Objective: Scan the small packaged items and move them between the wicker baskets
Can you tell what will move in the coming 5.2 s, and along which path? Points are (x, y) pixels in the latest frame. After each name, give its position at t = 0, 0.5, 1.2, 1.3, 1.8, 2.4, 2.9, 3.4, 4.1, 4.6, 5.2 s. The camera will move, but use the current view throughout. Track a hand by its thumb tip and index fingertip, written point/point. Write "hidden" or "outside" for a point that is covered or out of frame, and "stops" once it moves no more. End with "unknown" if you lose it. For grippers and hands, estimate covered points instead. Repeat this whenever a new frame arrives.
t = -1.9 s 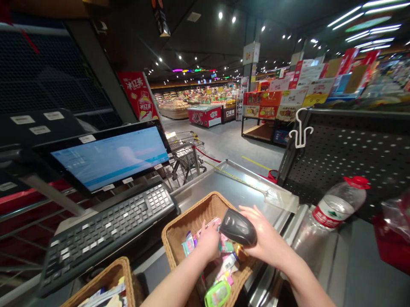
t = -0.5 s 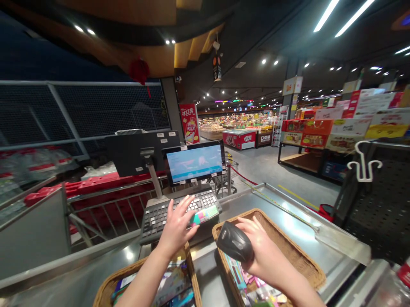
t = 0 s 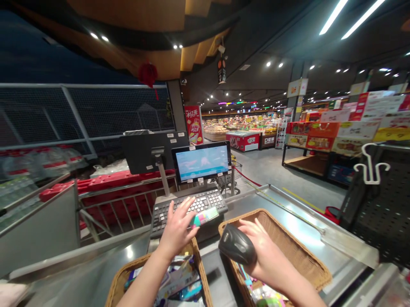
black barcode scanner: (237, 245) (216, 264) (203, 299) (207, 302) (280, 248) (315, 239) (312, 239) (314, 240) (254, 230) (235, 242) (216, 263)
green and pink candy tube: (206, 217) (181, 255) outside outside stops
pink and blue candy tube: hidden (277, 257) (277, 257) (277, 257) (277, 257) (277, 257) (279, 263) (277, 242) (225, 212) (205, 216) (186, 234)
left hand: (194, 226)/(197, 218) (167, 270)/(174, 258) outside outside (253, 256)/(255, 233) (271, 248)/(274, 241) (278, 259)/(281, 252) (279, 244)/(278, 237) (220, 217)/(221, 214) (198, 224)/(200, 219) (179, 243)/(179, 239)
right hand: (249, 262)/(231, 242) (232, 281)/(210, 259) outside/(200, 297) outside/(204, 295) (290, 266)/(272, 235) (324, 254)/(305, 226) (319, 253)/(302, 229) (321, 255)/(307, 229) (265, 245)/(248, 225) (249, 261)/(230, 241) (234, 283)/(212, 257)

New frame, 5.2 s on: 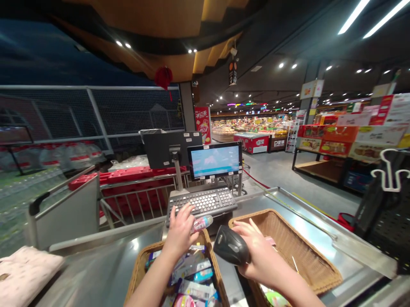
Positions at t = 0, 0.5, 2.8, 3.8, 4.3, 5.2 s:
black barcode scanner: (231, 246) (205, 267) (311, 235) (278, 225) (259, 231) (233, 250)
pink and blue candy tube: (201, 223) (157, 274) hidden hidden hidden hidden
pink stick snack packet: (254, 242) (254, 242) hidden (244, 203) (226, 204) (196, 236)
left hand: (196, 229)/(196, 226) (157, 273)/(155, 269) unknown
right hand: (247, 264)/(227, 242) (218, 283)/(202, 264) (321, 251)/(301, 223) (290, 241)/(272, 219) (273, 248)/(253, 225) (247, 268)/(227, 246)

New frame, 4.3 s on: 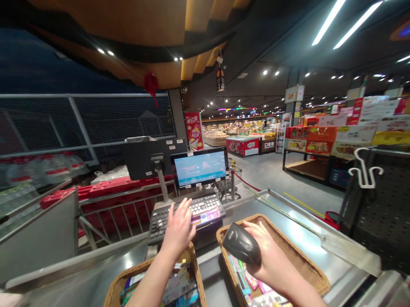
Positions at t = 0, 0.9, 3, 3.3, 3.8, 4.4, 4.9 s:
black barcode scanner: (242, 245) (213, 271) (288, 234) (290, 234) (281, 231) (261, 238) (250, 246)
pink stick snack packet: (206, 217) (176, 256) hidden hidden hidden hidden hidden
pink stick snack packet: (258, 255) (258, 255) (258, 255) (262, 251) (251, 225) (230, 215) (217, 219)
left hand: (192, 224)/(194, 218) (159, 269)/(163, 262) (260, 266)/(255, 250) (256, 245)/(258, 238) (241, 222)/(243, 219) (220, 216)/(221, 212) (205, 224)/(206, 218)
right hand: (255, 264)/(235, 239) (228, 291)/(207, 266) (294, 246)/(280, 224) (294, 246)/(284, 226) (286, 246)/(276, 225) (271, 256)/(255, 233) (262, 264)/(244, 240)

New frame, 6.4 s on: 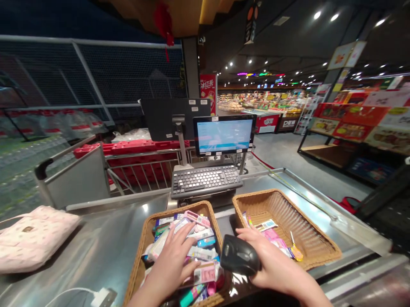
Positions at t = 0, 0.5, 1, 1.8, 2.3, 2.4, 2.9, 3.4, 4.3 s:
black barcode scanner: (240, 256) (322, 227) (324, 215) (309, 200) (289, 195) (283, 195) (270, 203) (267, 214) (217, 236)
pink stick snack packet: (201, 274) hidden hidden hidden hidden hidden hidden hidden (188, 290)
yellow and blue stick snack packet: (264, 226) (264, 226) (268, 222) (272, 209) (255, 191) (252, 188) (239, 177) (228, 178) (167, 229)
left hand: (195, 262)/(199, 245) (267, 226)/(265, 217) (267, 236)/(263, 220) (264, 210)/(267, 205) (241, 192)/(245, 186) (238, 190)/(242, 184) (224, 181)/(228, 174) (213, 183)/(216, 175) (156, 238)/(158, 227)
right hand: (252, 275)/(234, 243) (327, 241)/(314, 213) (330, 229)/(319, 205) (314, 211)/(308, 193) (295, 209)/(287, 188) (291, 211)/(282, 189) (280, 221)/(267, 198) (279, 232)/(261, 206) (226, 254)/(211, 229)

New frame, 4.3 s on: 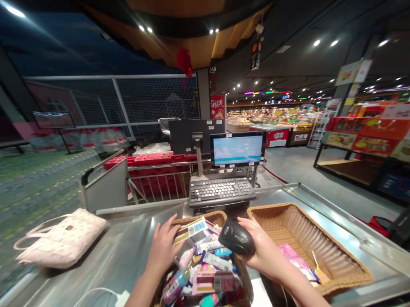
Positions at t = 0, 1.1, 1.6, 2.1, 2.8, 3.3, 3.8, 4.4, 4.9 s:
black barcode scanner: (236, 237) (313, 229) (339, 226) (343, 223) (322, 211) (288, 206) (282, 210) (274, 213) (254, 221)
flat pink candy box: (288, 252) (288, 252) (288, 252) (295, 244) (272, 199) (248, 190) (239, 190) (229, 195) (210, 210)
left hand: (179, 239)/(182, 229) (271, 235)/(271, 222) (286, 263)/(286, 242) (290, 251)/(289, 232) (261, 198)/(264, 189) (237, 192)/(240, 182) (228, 192)/(231, 182) (218, 198)/(222, 187) (197, 217)/(201, 205)
right hand: (246, 254)/(231, 230) (322, 246)/(307, 218) (348, 244)/(332, 215) (350, 238)/(337, 213) (331, 226)/(317, 203) (300, 221)/(285, 202) (295, 227)/(277, 209) (286, 228)/(270, 210) (266, 236)/(249, 216)

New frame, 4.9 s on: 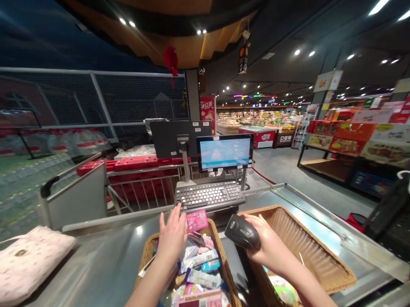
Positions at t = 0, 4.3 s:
black barcode scanner: (242, 233) (331, 232)
right hand: (255, 250)/(237, 227) (341, 249)/(326, 224)

